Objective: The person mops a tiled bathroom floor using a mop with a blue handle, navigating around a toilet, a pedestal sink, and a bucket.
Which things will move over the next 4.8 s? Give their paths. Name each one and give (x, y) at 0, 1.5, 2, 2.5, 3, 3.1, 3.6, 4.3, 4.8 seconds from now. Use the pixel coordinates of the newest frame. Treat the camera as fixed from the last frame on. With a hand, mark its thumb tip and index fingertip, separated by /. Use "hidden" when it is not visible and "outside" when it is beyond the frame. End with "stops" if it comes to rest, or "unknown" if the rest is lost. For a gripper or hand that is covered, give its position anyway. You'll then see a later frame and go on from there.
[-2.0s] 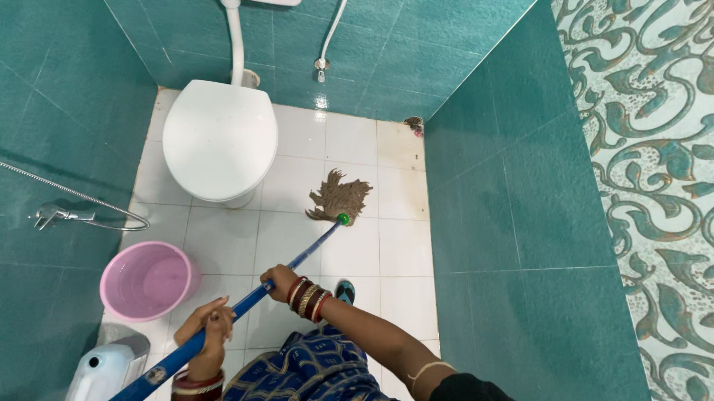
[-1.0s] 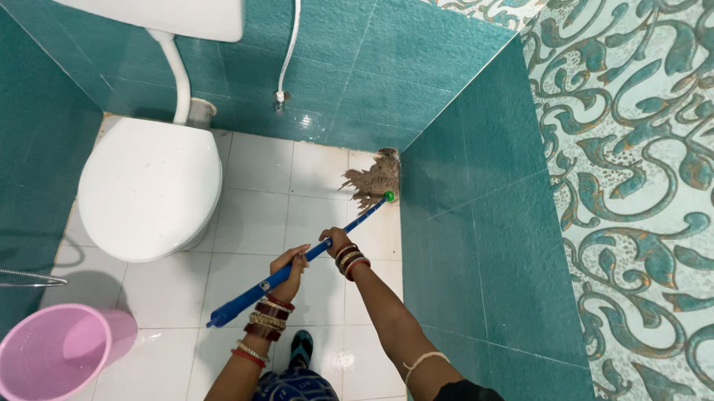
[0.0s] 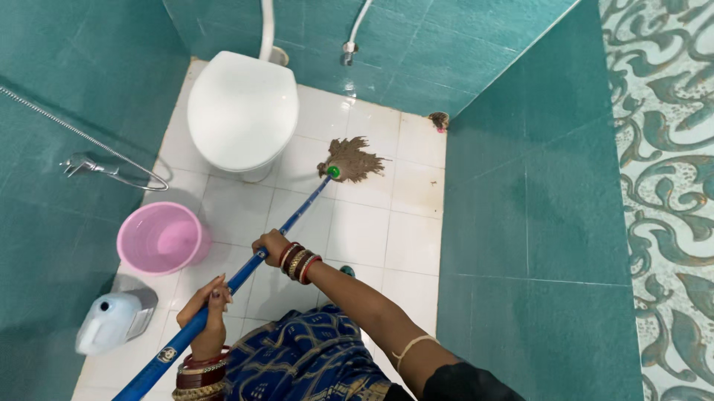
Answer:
string mop with blue handle: (268, 246) (273, 209) outside outside outside outside (326, 313) outside outside
left hand: (217, 288)/(221, 275) (217, 226)/(233, 217) outside outside outside outside (305, 350)/(312, 337) outside outside
right hand: (265, 254)/(257, 254) (274, 208)/(284, 204) outside outside outside outside (325, 306)/(326, 300) outside outside

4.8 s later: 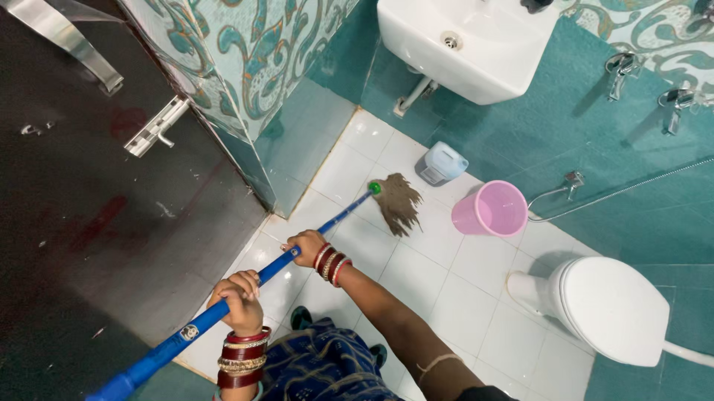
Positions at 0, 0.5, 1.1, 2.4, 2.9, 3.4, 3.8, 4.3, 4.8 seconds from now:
string mop with blue handle: (290, 256) (281, 229) (355, 254) (459, 282) (347, 247) (278, 247) (329, 268) (416, 304) (482, 337)
left hand: (225, 283)/(241, 298) (250, 259)/(253, 276) (338, 266)/(337, 286) (450, 242)/(444, 261) (309, 231)/(308, 253) (233, 258)/(237, 281) (308, 266)/(299, 283) (418, 266)/(408, 289) (491, 302)/(481, 319)
right hand: (285, 248)/(295, 253) (271, 226)/(284, 225) (337, 244)/(348, 250) (447, 277)/(450, 287) (345, 233)/(351, 247) (260, 237)/(276, 245) (312, 254)/(318, 264) (399, 300)/(402, 298) (470, 332)/(471, 334)

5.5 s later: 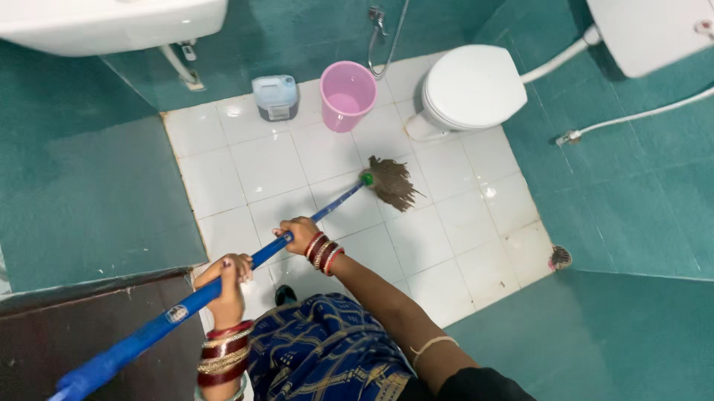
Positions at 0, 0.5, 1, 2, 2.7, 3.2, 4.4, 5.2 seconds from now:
string mop with blue handle: (281, 242) (246, 261) (360, 201) (364, 160) (204, 211) (291, 215) (546, 210) (566, 166)
left hand: (228, 257)/(241, 278) (146, 275)/(166, 295) (324, 169)/(328, 192) (333, 137)/(336, 162) (83, 201)/(109, 224) (212, 177)/(224, 200) (583, 181)/(563, 188) (628, 114)/(605, 115)
right hand: (274, 232)/(286, 237) (243, 268)/(244, 264) (350, 210)/(351, 207) (357, 160)/(364, 167) (206, 221)/(207, 222) (281, 225)/(285, 220) (522, 212)/(524, 217) (529, 177)/(526, 183)

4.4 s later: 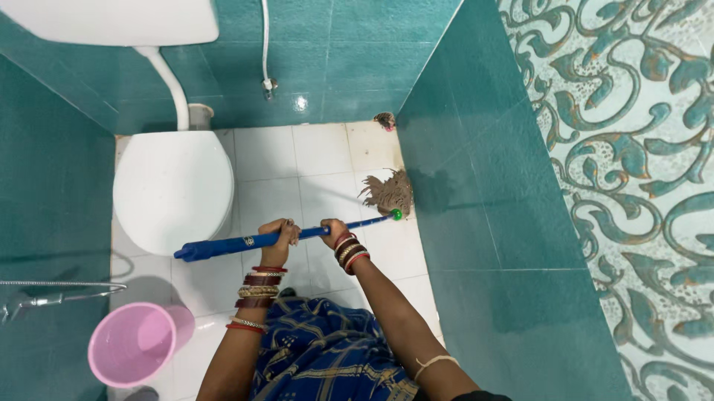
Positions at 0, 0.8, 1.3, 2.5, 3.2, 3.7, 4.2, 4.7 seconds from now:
string mop with blue handle: (316, 232) (273, 204) (291, 210) (373, 309) outside outside outside (455, 370)
left hand: (290, 219)/(291, 239) (218, 179)/(213, 199) (126, 183)/(137, 206) (294, 200)/(282, 214) (487, 399)/(471, 394) outside (513, 399)/outside (423, 332)/(413, 342)
right hand: (316, 231)/(321, 230) (282, 210)/(288, 213) (292, 196)/(299, 209) (374, 302)/(375, 314) (428, 399)/outside outside (482, 389)/(476, 393) (442, 351)/(440, 357)

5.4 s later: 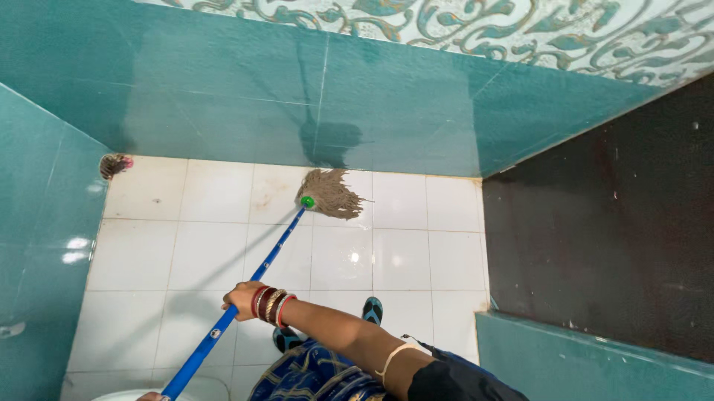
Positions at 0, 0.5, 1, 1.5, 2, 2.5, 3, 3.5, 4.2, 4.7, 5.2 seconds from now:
string mop with blue handle: (234, 309) (268, 306) (309, 280) (243, 329) outside outside (249, 360) (262, 374) outside outside outside
left hand: (116, 393)/(144, 399) (195, 339)/(204, 355) (266, 267)/(266, 280) (167, 344)/(170, 365) outside outside outside outside outside outside outside
right hand: (225, 310)/(232, 309) (280, 300)/(277, 296) (322, 281)/(326, 280) (268, 316)/(272, 318) (148, 378)/(166, 372) (155, 391)/(165, 385) (272, 340)/(274, 333) (287, 350)/(291, 351) outside outside outside

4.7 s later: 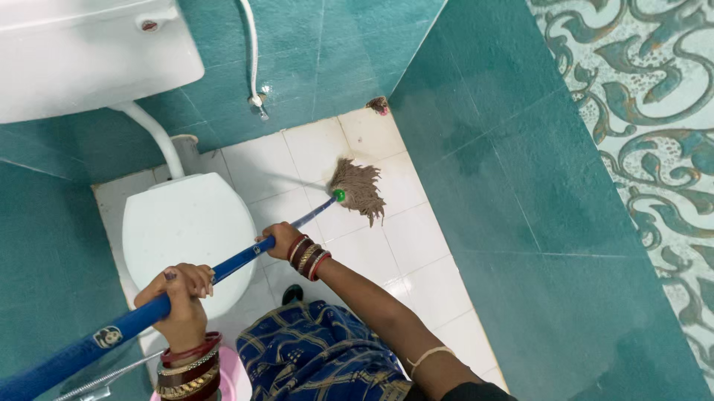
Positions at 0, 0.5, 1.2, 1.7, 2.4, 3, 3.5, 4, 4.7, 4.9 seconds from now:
string mop with blue handle: (263, 245) (330, 290) outside outside outside (289, 314) (297, 310) outside outside outside
left hand: (173, 268)/(193, 294) (296, 308)/(311, 322) outside outside outside (275, 396)/(297, 387) (274, 391)/(299, 381) outside outside outside
right hand: (260, 241)/(272, 247) (325, 285)/(329, 283) outside outside outside (293, 293)/(286, 292) (301, 272)/(291, 277) (292, 382)/(289, 382) outside outside

